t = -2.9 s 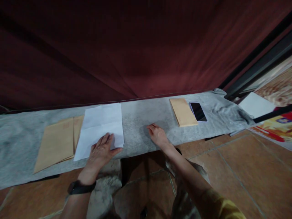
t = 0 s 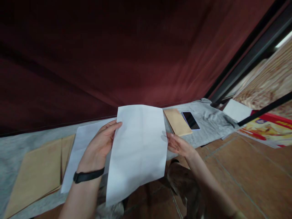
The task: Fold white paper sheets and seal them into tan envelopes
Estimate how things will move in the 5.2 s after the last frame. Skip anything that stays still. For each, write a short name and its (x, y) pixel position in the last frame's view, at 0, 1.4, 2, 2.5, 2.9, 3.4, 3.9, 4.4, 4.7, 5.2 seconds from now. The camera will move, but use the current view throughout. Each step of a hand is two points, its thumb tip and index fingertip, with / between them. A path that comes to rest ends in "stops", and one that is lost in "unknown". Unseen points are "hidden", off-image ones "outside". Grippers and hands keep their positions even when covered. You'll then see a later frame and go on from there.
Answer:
white paper sheet: (139, 148) (145, 132) (146, 136) stops
right hand: (168, 135)/(165, 140) (167, 142)/(159, 138) (150, 147)/(148, 139) (149, 150)/(148, 140) (148, 149)/(147, 139) (151, 141)/(148, 135) (147, 136)/(145, 129) (153, 132)/(153, 125) (149, 141)/(147, 133) (163, 136)/(160, 131)

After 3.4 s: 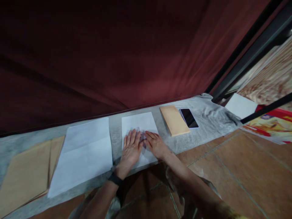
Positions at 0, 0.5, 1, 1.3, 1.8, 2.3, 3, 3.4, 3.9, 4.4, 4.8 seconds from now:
left hand: (139, 142)/(138, 132) (142, 147)/(141, 137) (141, 153)/(138, 140) (142, 152)/(138, 140) (133, 148)/(131, 140) (123, 149)/(128, 141) (127, 157)/(133, 149) (127, 156)/(131, 152) (126, 145)/(127, 147) (125, 145)/(125, 140) (125, 144)/(122, 137)
right hand: (144, 142)/(142, 136) (141, 137)/(139, 129) (147, 132)/(147, 124) (142, 142)/(140, 133) (157, 136)/(155, 130) (162, 144)/(157, 140) unknown

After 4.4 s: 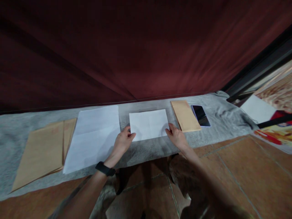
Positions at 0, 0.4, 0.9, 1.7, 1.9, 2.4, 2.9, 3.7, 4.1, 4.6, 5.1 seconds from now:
left hand: (135, 134)/(134, 130) (134, 134)/(131, 127) (134, 134)/(130, 126) (134, 135)/(132, 129) (135, 134)/(136, 127) (155, 142)/(155, 130) (156, 143)/(155, 130) (153, 146)/(152, 133) (152, 147)/(153, 135) (153, 148)/(152, 137) (153, 150)/(153, 136)
right hand: (167, 130)/(167, 128) (167, 130)/(167, 125) (166, 131)/(167, 123) (165, 131)/(165, 125) (165, 131)/(165, 126) (165, 131)/(165, 126) (159, 134)/(155, 128) (154, 138)/(150, 129) (156, 134)/(154, 126) (149, 133)/(146, 126) (153, 131)/(152, 122)

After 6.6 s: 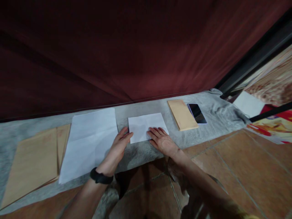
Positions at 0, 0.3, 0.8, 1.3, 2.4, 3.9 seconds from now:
left hand: (133, 132)/(129, 128) (137, 134)/(134, 130) (139, 135)/(137, 130) (132, 126)/(134, 128) (139, 138)/(137, 136) (152, 138)/(150, 127)
right hand: (151, 141)/(147, 133) (151, 141)/(147, 133) (154, 138)/(149, 131) (161, 131)/(155, 122) (162, 127)/(163, 121) (151, 140)/(148, 130)

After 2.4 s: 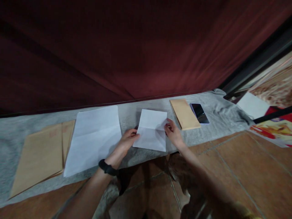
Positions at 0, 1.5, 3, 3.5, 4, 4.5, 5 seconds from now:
left hand: (142, 135)/(140, 133) (154, 136)/(152, 125) (149, 149)/(153, 138) (146, 144)/(151, 138) (144, 148)/(148, 139) (140, 135)/(141, 134) (139, 133)/(140, 131)
right hand: (165, 126)/(165, 119) (153, 138)/(150, 128) (163, 151)/(159, 137) (167, 148)/(159, 135) (167, 137)/(161, 136) (165, 133)/(162, 135) (163, 129)/(162, 130)

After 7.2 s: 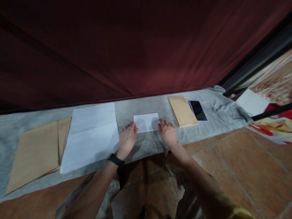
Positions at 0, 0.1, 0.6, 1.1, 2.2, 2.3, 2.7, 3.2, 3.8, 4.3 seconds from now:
white paper sheet: (146, 122) (147, 122) (146, 122) (146, 122) (146, 122) (146, 122) (146, 122) (146, 122) (146, 122) (142, 110)
left hand: (137, 129)/(136, 129) (137, 129)/(136, 129) (146, 133)/(149, 127) (153, 142)/(154, 132) (142, 138)/(140, 126) (143, 135)/(141, 123) (150, 126)/(149, 116) (147, 127)/(144, 117) (152, 131)/(150, 121) (137, 113)/(141, 111)
right hand: (159, 125)/(159, 121) (159, 125)/(159, 121) (160, 127)/(158, 124) (147, 127)/(146, 119) (153, 127)/(155, 117) (153, 127)/(155, 117) (153, 126)/(155, 117) (155, 125)/(159, 116) (159, 121)/(157, 122) (158, 116)/(156, 116)

